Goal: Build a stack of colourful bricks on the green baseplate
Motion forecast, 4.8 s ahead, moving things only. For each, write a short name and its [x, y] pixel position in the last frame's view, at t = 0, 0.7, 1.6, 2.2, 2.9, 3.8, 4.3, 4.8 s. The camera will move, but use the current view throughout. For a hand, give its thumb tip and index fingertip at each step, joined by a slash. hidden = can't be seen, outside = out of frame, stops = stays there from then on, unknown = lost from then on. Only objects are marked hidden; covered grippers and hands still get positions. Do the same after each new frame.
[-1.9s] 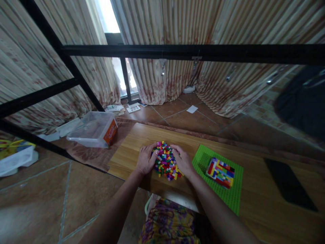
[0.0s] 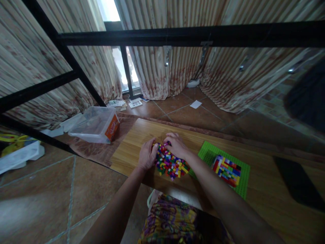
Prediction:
pink brick: [166, 144] [176, 158] [174, 157] [206, 177] [225, 175] [224, 174] [223, 174] [226, 178]
right hand: [165, 146]/[164, 145] [180, 156]/[176, 155] [175, 156]/[173, 152] [209, 179]/[204, 179] [231, 177]/[227, 175] [231, 175]/[229, 174] [230, 175]/[229, 175] [201, 183]/[197, 179]

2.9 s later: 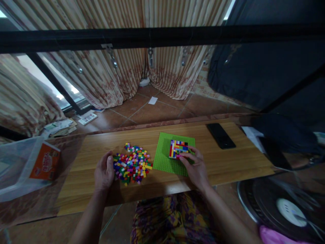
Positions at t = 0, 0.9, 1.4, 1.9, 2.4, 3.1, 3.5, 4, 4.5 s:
small green brick: hidden hidden hidden hidden [152, 167] [147, 162] [146, 163] [149, 164] [145, 162]
right hand: [181, 157]/[180, 156] [182, 154]/[182, 154] [182, 155]/[182, 155] [162, 174]/[159, 173] [151, 169]/[150, 166] [147, 164]/[147, 162] [142, 168]/[144, 160] [144, 167]/[145, 164] [144, 164]/[145, 164]

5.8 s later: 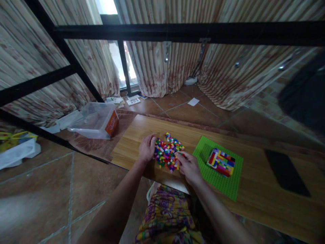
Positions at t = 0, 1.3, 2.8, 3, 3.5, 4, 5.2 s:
long yellow brick: hidden [202, 169] [226, 169] [225, 168] [224, 170] [226, 172] [226, 172]

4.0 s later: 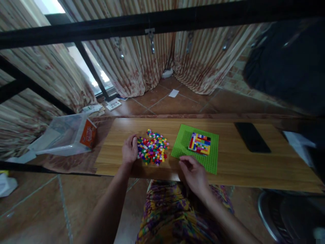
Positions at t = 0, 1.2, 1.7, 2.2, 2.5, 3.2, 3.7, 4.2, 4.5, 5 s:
small red brick: hidden [150, 157] [154, 152] [174, 156] [170, 152] [167, 150] stops
small pale yellow brick: hidden hidden hidden hidden hidden [166, 157] [166, 156] [170, 160] [173, 158] [174, 156]
right hand: [182, 162]/[180, 160] [153, 158]/[152, 158] [156, 154]/[155, 154] [177, 157]/[175, 157] [172, 154]/[170, 153] [168, 158]/[164, 156] [167, 158]/[164, 158] [172, 162]/[167, 161] [175, 161]/[172, 160] [171, 157]/[169, 154]

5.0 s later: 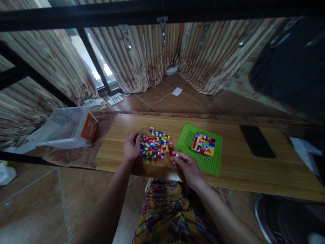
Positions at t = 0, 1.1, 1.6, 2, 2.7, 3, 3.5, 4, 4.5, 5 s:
small pale yellow brick: [177, 155] [175, 150] [170, 147] [170, 148] hidden hidden hidden hidden hidden hidden
tiny toy brick: hidden hidden hidden hidden [171, 146] [174, 147] [172, 149] [175, 144] [169, 140] [183, 144]
right hand: [174, 156]/[172, 154] [174, 150]/[172, 155] [168, 151]/[168, 145] [173, 143]/[170, 145] [173, 145]/[171, 147] [175, 148]/[172, 144] [172, 151]/[171, 154] [175, 145]/[172, 146] [169, 142]/[167, 143] [183, 146]/[182, 145]

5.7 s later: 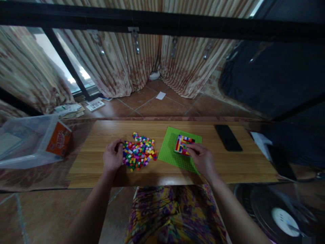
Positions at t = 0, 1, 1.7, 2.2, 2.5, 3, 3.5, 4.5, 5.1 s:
tiny toy brick: [185, 146] [182, 144] [180, 138] [184, 142] [183, 141] [184, 142] [184, 144] [187, 142] hidden
right hand: [187, 148]/[184, 147] [185, 146]/[181, 142] [184, 144]/[178, 140] [184, 146]/[185, 141] [183, 146]/[184, 142] [184, 145]/[184, 143] [185, 147]/[182, 147] [186, 143]/[185, 146] [151, 168]/[148, 169]

